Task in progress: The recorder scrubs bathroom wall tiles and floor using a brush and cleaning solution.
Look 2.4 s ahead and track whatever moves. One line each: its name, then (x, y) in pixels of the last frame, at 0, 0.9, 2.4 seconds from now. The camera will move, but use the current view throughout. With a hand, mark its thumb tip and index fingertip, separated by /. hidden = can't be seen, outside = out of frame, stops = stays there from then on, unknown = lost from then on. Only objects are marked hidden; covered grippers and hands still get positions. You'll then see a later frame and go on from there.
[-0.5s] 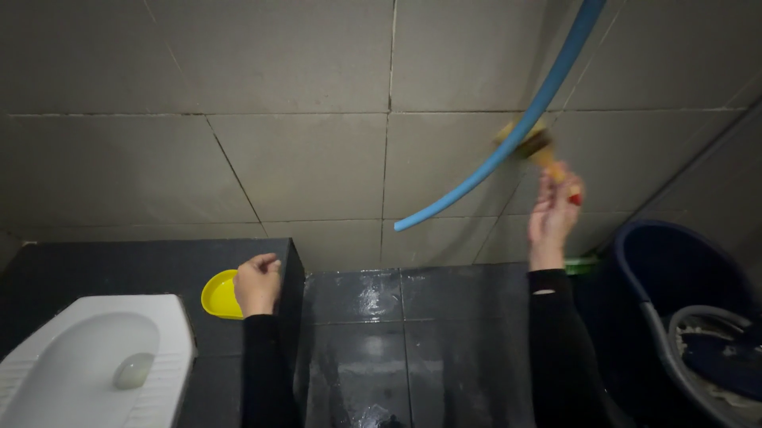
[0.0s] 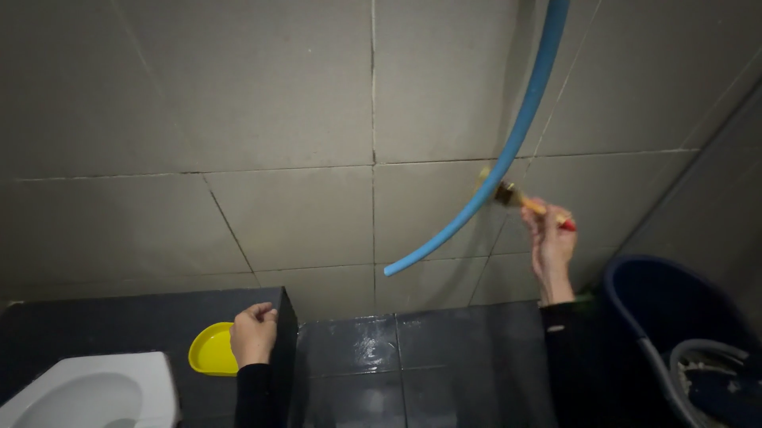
wooden paintbrush with red tip: (525, 202) (476, 241) (277, 333)
left hand: (271, 310)/(267, 306) (274, 305)/(271, 302) (250, 362)/(252, 373)
right hand: (544, 214)/(540, 213) (495, 247)/(494, 247) (293, 322)/(283, 323)

